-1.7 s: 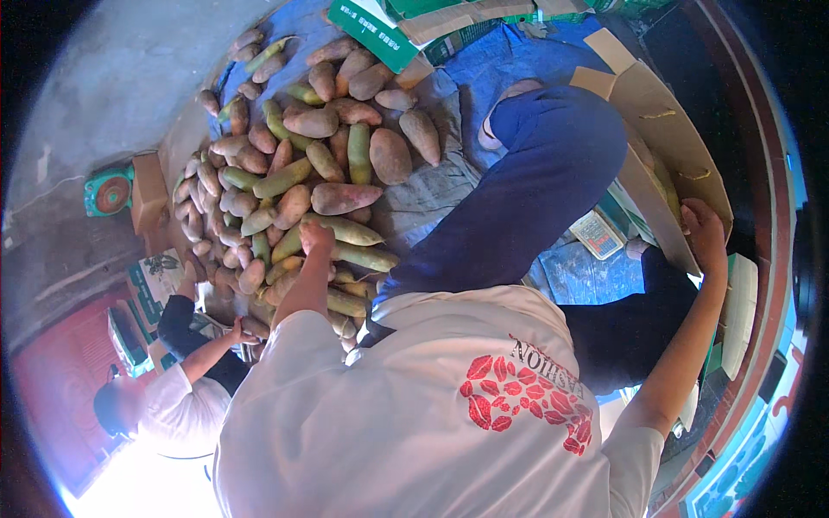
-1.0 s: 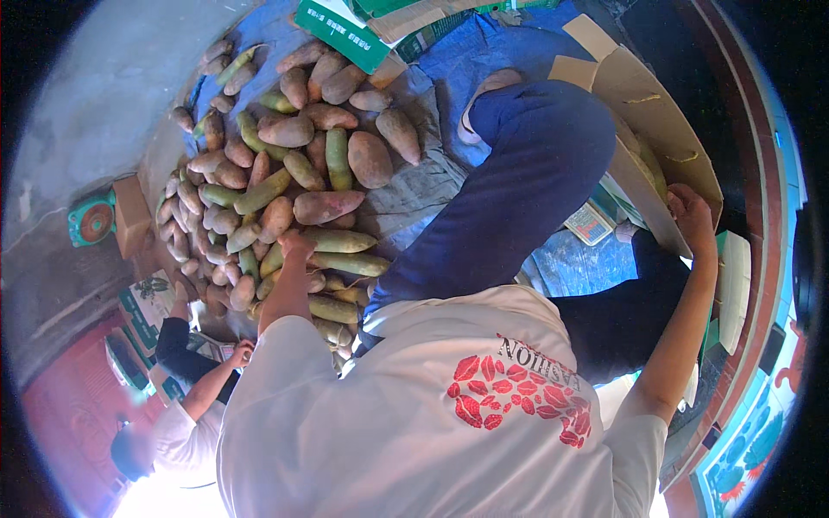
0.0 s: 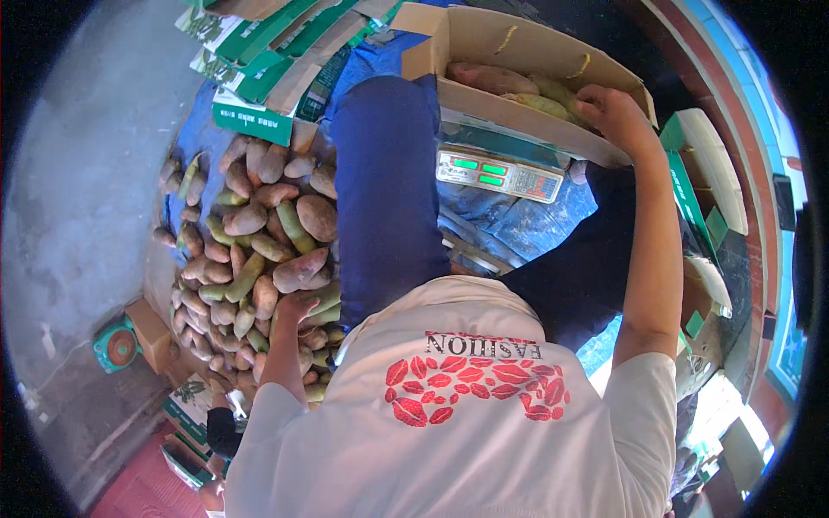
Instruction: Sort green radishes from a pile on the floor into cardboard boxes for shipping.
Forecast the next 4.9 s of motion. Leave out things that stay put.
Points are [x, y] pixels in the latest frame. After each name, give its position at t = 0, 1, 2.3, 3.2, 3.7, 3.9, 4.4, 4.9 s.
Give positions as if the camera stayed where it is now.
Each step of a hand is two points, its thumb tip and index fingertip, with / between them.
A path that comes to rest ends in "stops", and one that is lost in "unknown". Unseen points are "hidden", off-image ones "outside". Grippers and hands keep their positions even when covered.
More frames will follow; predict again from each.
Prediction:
long green radish: [321, 299] [352, 37] [547, 72] stops
open cardboard box with green flap: [525, 93] [525, 93] [525, 93] [531, 78] [515, 78] [514, 76] [522, 74] [536, 80]
green and white cardboard box with rope handles: [697, 311] [697, 311] [697, 311] [697, 311] [697, 311] [697, 311] [697, 311] [679, 287]
left hand: [324, 301]/[306, 295] [306, 67]/[286, 45] [381, 8]/[382, 2] [424, 49]/[420, 45] [475, 100]/[481, 81] [470, 106]/[478, 92] [490, 115]/[489, 106] [509, 90]/[512, 83]
right hand: [583, 106]/[585, 101] [596, 103]/[598, 97] [638, 91]/[641, 90] [622, 88]/[627, 84] [589, 68]/[588, 65] [589, 69]/[588, 68] [607, 76]/[607, 74] [703, 271]/[706, 273]

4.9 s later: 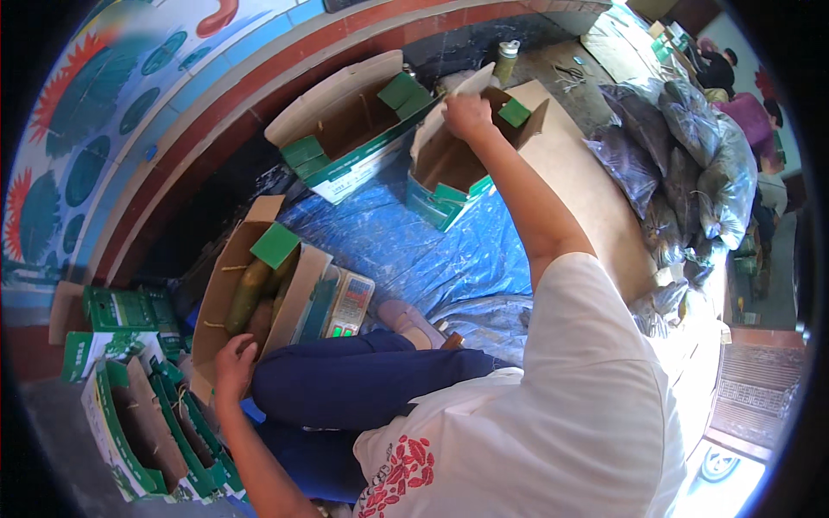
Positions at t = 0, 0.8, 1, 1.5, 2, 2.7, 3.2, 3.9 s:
green and white cardboard box with rope handles: [464, 155] [473, 147] [472, 151] [476, 160] [444, 183] [401, 140] [164, 225] [188, 267]
left hand: [257, 347]/[253, 337] [237, 356]/[236, 350] [238, 359]/[235, 353] [237, 366]/[233, 357] [246, 366]/[240, 358] [278, 366]/[273, 353] [278, 380]/[281, 375] [288, 370]/[291, 367]
right hand: [449, 114]/[454, 107] [427, 135]/[419, 122] [444, 132]/[442, 128] [436, 147]/[433, 145] [435, 143]/[436, 138] outside [98, 58]/[104, 38] [131, 248]/[126, 240]

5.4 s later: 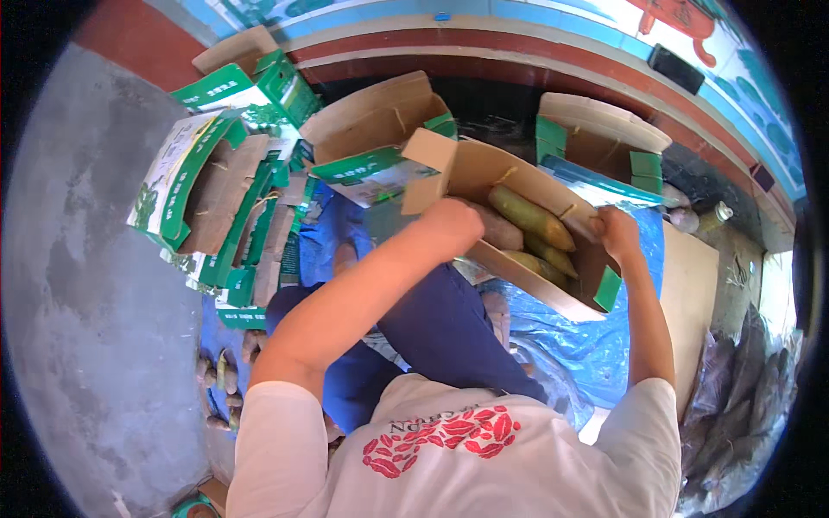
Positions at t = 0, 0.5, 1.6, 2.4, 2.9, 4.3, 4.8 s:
open cardboard box with green flap: [516, 231] [605, 315] [615, 318] [622, 331] [623, 335] [615, 332] [611, 337]
left hand: [465, 241]/[465, 238] [567, 289]/[563, 290] [339, 203]/[344, 201] [357, 215]/[357, 212] [368, 219]/[367, 217] [375, 225]/[376, 219] [373, 227]/[374, 221]
right hand: [599, 224]/[603, 223] [662, 316]/[664, 318] [530, 255]/[531, 250] [558, 298]/[559, 289] [555, 306]/[558, 298] [599, 378]/[606, 381] [590, 384]/[594, 387]

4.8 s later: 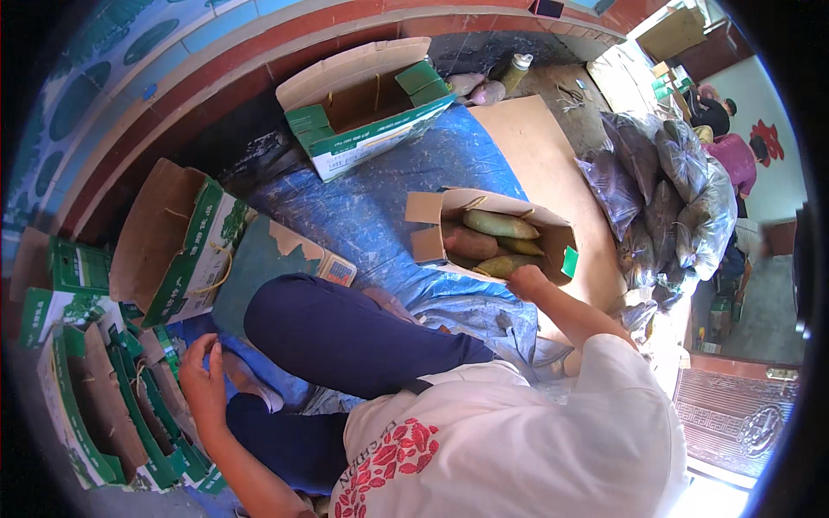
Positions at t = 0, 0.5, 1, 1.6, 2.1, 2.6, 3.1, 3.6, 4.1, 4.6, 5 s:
open cardboard box with green flap: [495, 241] [495, 252] [491, 252] [474, 277] [474, 277] [474, 277] hidden hidden hidden hidden hidden
green and white cardboard box with rope handles: [181, 246] [181, 246] [181, 246] [181, 246] [181, 246] [181, 246] [183, 253] [197, 232] [201, 219] [185, 197] [201, 205]
left hand: [217, 347]/[214, 339] [221, 349]/[216, 340] [223, 343]/[219, 334] [225, 349]/[219, 340] [220, 359]/[214, 353] [221, 355]/[215, 354] [222, 350]/[217, 353] [219, 354]/[215, 357] [216, 370]/[216, 365] stops
right hand: [511, 289]/[517, 288] [501, 303]/[508, 304] [488, 308]/[499, 306] [391, 140]/[382, 123] [399, 151]/[400, 148] [398, 132]/[389, 124] [367, 131]/[360, 112] [207, 201]/[182, 193] [214, 216]/[201, 208] [201, 183]/[192, 175] [221, 203]/[211, 195]

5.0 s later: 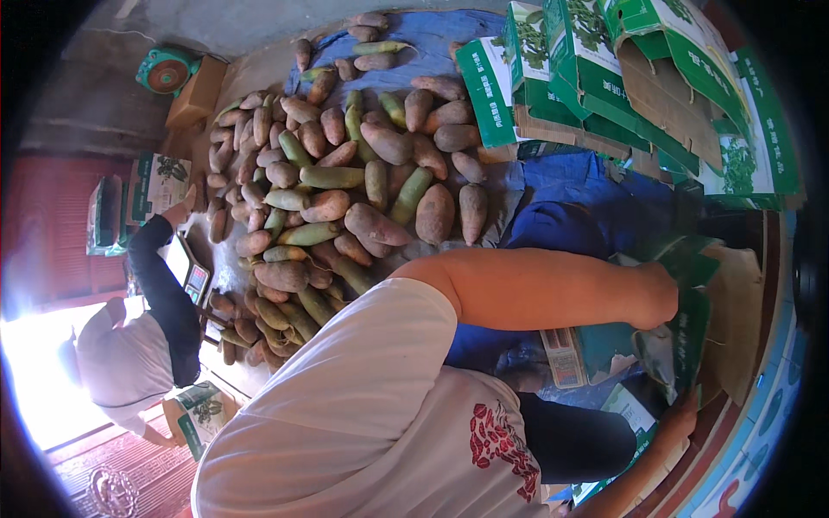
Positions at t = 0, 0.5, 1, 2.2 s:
green and white cardboard box with rope handles: [693, 321] [673, 329] [668, 331] [661, 319]
left hand: [653, 324]/[649, 315] [663, 326]/[657, 311] [674, 321]/[668, 304] [664, 312]/[663, 297]
right hand: [687, 394]/[695, 385] [660, 398]/[662, 398] [653, 393]/[657, 390] [644, 391]/[653, 390]

